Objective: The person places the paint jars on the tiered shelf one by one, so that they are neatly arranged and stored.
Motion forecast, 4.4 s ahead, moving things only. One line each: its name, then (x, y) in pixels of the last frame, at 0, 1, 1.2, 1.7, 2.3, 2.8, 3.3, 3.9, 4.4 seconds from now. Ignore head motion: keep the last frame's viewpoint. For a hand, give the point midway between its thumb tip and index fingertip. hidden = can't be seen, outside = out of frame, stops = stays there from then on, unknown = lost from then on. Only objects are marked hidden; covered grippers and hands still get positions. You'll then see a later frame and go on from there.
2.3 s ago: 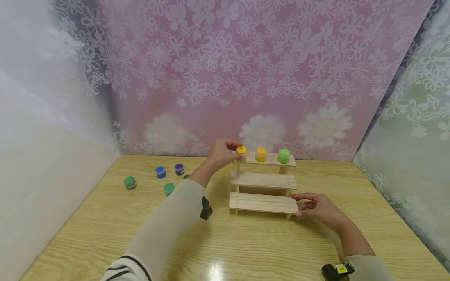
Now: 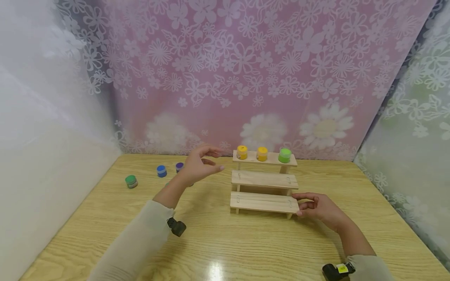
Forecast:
left hand: (228, 159) (209, 167) (205, 168) (193, 173) (180, 177) (177, 181) (177, 186) stops

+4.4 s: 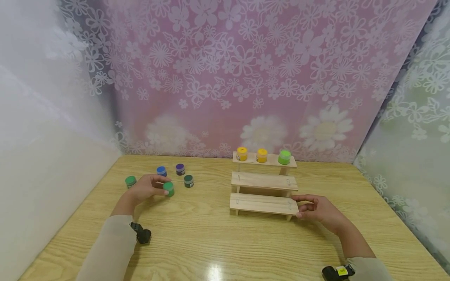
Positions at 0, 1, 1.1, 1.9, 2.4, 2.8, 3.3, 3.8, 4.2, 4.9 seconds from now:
green paint jar: (169, 189) (172, 185) (174, 184) (187, 181) (195, 180) (204, 177) (217, 177) (234, 178) (249, 180) (267, 178)
left hand: (175, 186) (180, 182) (181, 181) (193, 179) (202, 177) (210, 176) (224, 176) (241, 177) (256, 179) (274, 177)

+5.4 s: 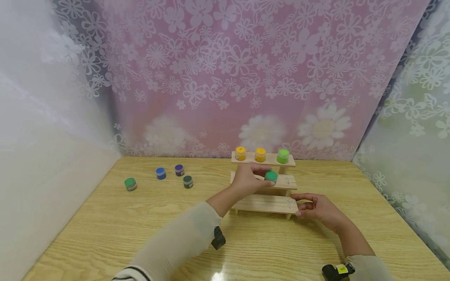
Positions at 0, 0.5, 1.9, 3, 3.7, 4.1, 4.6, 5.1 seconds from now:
green paint jar: (271, 179) (278, 177) (282, 178) stops
left hand: (278, 176) (284, 175) (281, 175) (261, 179) (242, 178) (232, 179) (216, 179) (204, 177)

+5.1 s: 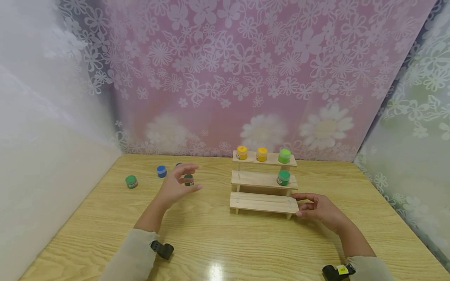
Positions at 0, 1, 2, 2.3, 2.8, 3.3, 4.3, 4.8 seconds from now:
dark green paint jar: (188, 180) (188, 180) (188, 180) (189, 180) (188, 180) (190, 179) (198, 180) (206, 179)
left hand: (205, 175) (194, 175) (195, 178) (194, 179) (194, 179) (196, 179) (204, 179) (212, 178)

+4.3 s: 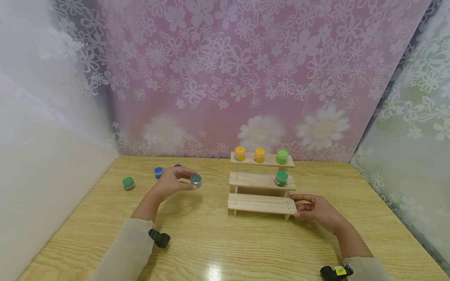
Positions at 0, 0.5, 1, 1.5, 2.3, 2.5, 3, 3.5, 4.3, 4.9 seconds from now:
dark green paint jar: (196, 181) (204, 180) (214, 179) (226, 178) (246, 176) (250, 175) (257, 175) (261, 176) stops
left hand: (202, 180) (210, 179) (220, 178) (232, 177) (253, 176) (257, 175) (264, 175) (267, 175) (264, 172) (252, 171)

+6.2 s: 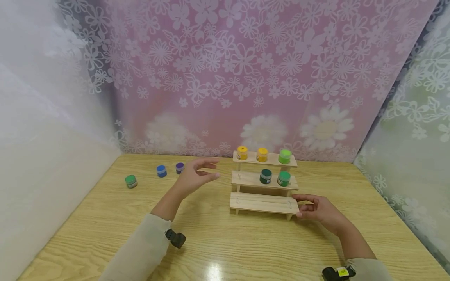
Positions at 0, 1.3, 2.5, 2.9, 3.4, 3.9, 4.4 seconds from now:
left hand: (224, 167) (188, 173) (156, 172) (147, 174) (139, 173) (137, 176) (139, 177)

